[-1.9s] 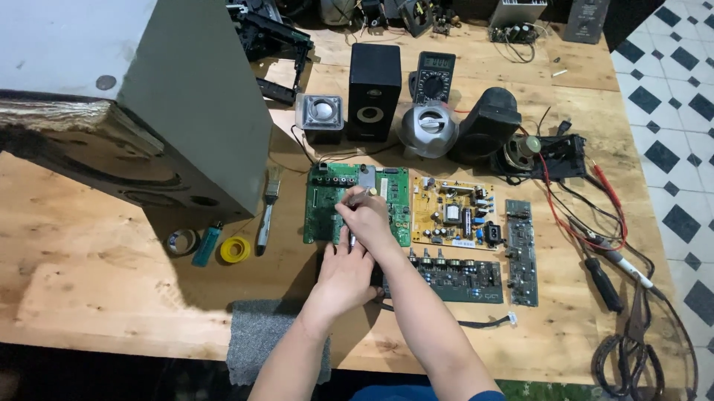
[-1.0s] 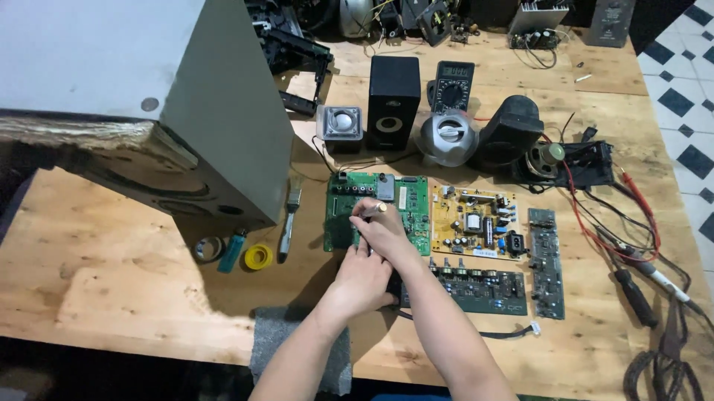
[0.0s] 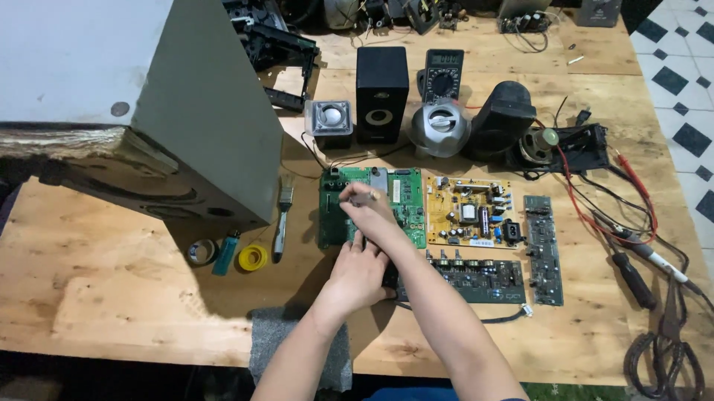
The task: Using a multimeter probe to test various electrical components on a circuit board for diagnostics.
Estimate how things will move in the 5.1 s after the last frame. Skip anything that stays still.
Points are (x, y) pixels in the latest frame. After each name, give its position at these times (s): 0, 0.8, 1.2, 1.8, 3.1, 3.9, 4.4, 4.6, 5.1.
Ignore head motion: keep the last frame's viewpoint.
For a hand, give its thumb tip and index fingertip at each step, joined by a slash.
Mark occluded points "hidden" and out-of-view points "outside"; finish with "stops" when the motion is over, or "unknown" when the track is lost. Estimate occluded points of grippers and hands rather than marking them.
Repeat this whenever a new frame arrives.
clear-handled tester screwdriver with brass cap: (361, 198) (359, 184) (367, 184) (360, 183) (356, 177) (356, 179) (359, 186) (361, 186) (365, 180)
left hand: (392, 294)/(383, 251) (394, 288)/(382, 250) (400, 275)/(384, 238) stops
right hand: (342, 202)/(337, 198) (345, 195)/(346, 194) (348, 193)/(343, 187) (356, 191)/(357, 188) (348, 188)/(354, 190) (349, 189)/(359, 191) (352, 193)/(357, 192) (355, 192)/(361, 191) (358, 190)/(364, 190)

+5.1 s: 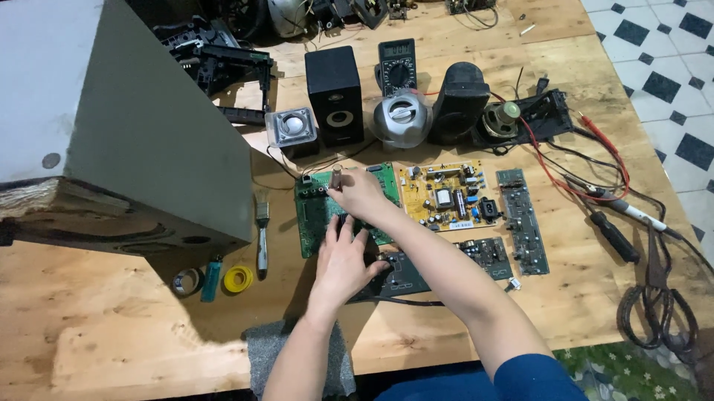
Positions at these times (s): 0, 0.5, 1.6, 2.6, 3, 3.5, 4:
clear-handled tester screwdriver with brass cap: (336, 180) (339, 182) (348, 198) (358, 192) stops
right hand: (331, 191)/(337, 191) (331, 192)/(334, 191) (335, 200)/(338, 196) (340, 196)/(342, 192) (339, 197)/(341, 195) (340, 198)/(338, 191) (345, 198)/(341, 194)

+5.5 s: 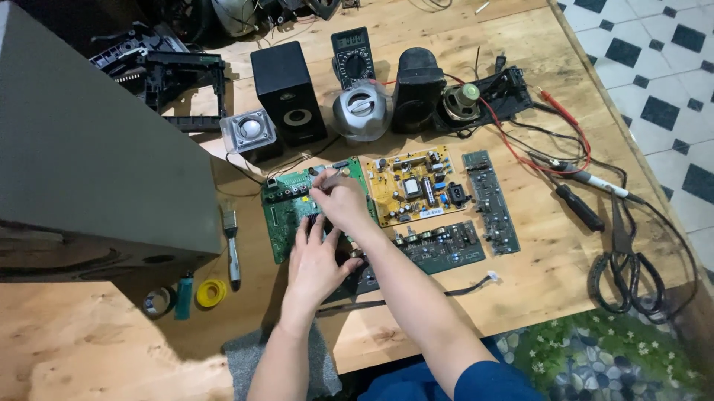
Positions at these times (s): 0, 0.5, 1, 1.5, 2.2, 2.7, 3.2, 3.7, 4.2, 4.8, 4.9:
clear-handled tester screwdriver with brass cap: (330, 182) (339, 189) (339, 192) (333, 198) (321, 213) (347, 189) (339, 196) (340, 193) (331, 206) (314, 219) (316, 213)
left hand: (361, 264)/(338, 232) (358, 264)/(337, 232) (359, 263)/(337, 232) (358, 262)/(337, 232) (358, 263)/(338, 227) (359, 264)/(337, 233) (360, 263)/(338, 233) (353, 250)/(329, 224) (341, 254)/(315, 230) stops
right hand: (312, 191)/(314, 188) (321, 197)/(324, 193) (321, 201)/(324, 198) (313, 204)/(315, 201) (311, 213)/(314, 211) (328, 199)/(329, 194) (323, 202)/(326, 201) (321, 205)/(325, 204) (317, 211)/(320, 211) (311, 226)/(311, 213) (312, 220)/(315, 217)

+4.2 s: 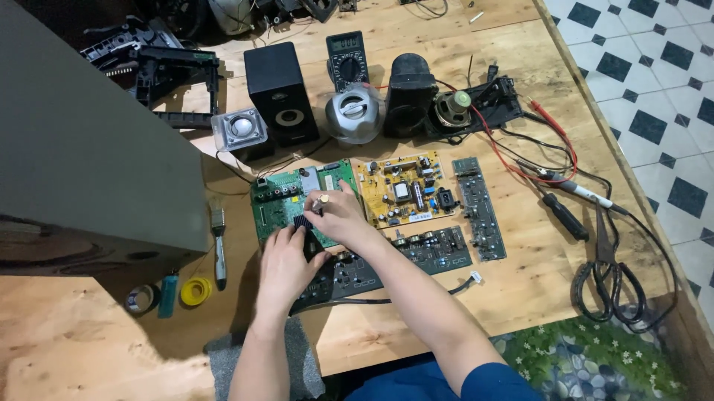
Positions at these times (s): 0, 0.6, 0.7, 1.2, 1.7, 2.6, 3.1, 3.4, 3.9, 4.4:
clear-handled tester screwdriver with brass cap: (318, 206) (301, 219) (303, 213) (305, 213) (319, 200) (313, 213) (308, 212) (307, 212) stops
left hand: (327, 255)/(302, 231) (325, 255)/(305, 230) (328, 256)/(304, 229) (328, 256)/(303, 229) (329, 257)/(310, 230) (364, 292)/(361, 253) (375, 289)/(361, 257) (372, 290)/(360, 260) stops
right hand: (304, 211)/(307, 211) (298, 226)/(298, 213) (299, 220)/(302, 218) (298, 218)/(301, 215) (309, 211)/(308, 212) (310, 222)/(308, 224) (301, 229)/(314, 230) (293, 227)/(307, 232) (296, 231)/(305, 233) (294, 228)/(299, 229)

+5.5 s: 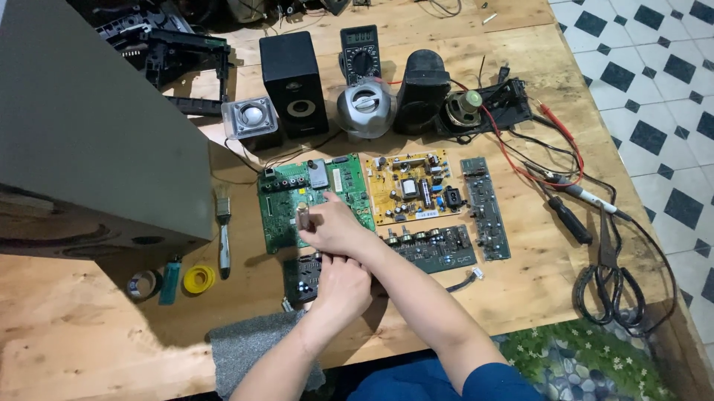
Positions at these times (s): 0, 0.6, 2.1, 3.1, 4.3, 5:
clear-handled tester screwdriver with brass cap: (303, 219) (302, 223) (303, 223) (309, 222) (313, 224) (312, 231)
right hand: (300, 230)/(313, 233) (300, 237)/(309, 241) (295, 234)/(302, 232) (295, 229)/(299, 227) (304, 239)/(297, 234) (307, 241)/(304, 241)

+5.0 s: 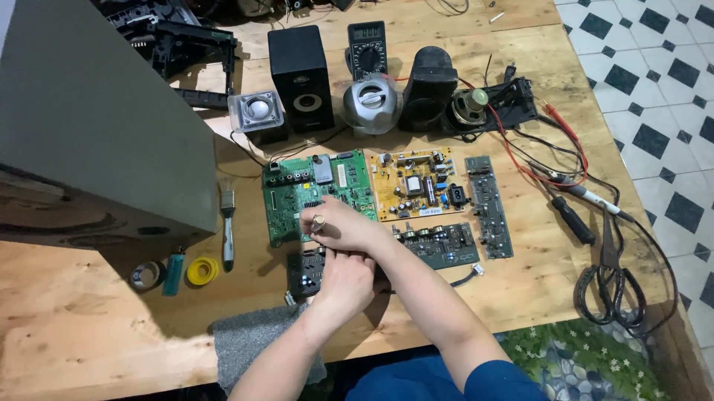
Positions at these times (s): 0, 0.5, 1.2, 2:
clear-handled tester screwdriver with brass cap: (317, 226) (310, 225) (308, 227) (324, 202)
right hand: (312, 236)/(308, 236) (311, 233)/(302, 227) (310, 230)/(303, 229) (323, 219)/(323, 212)

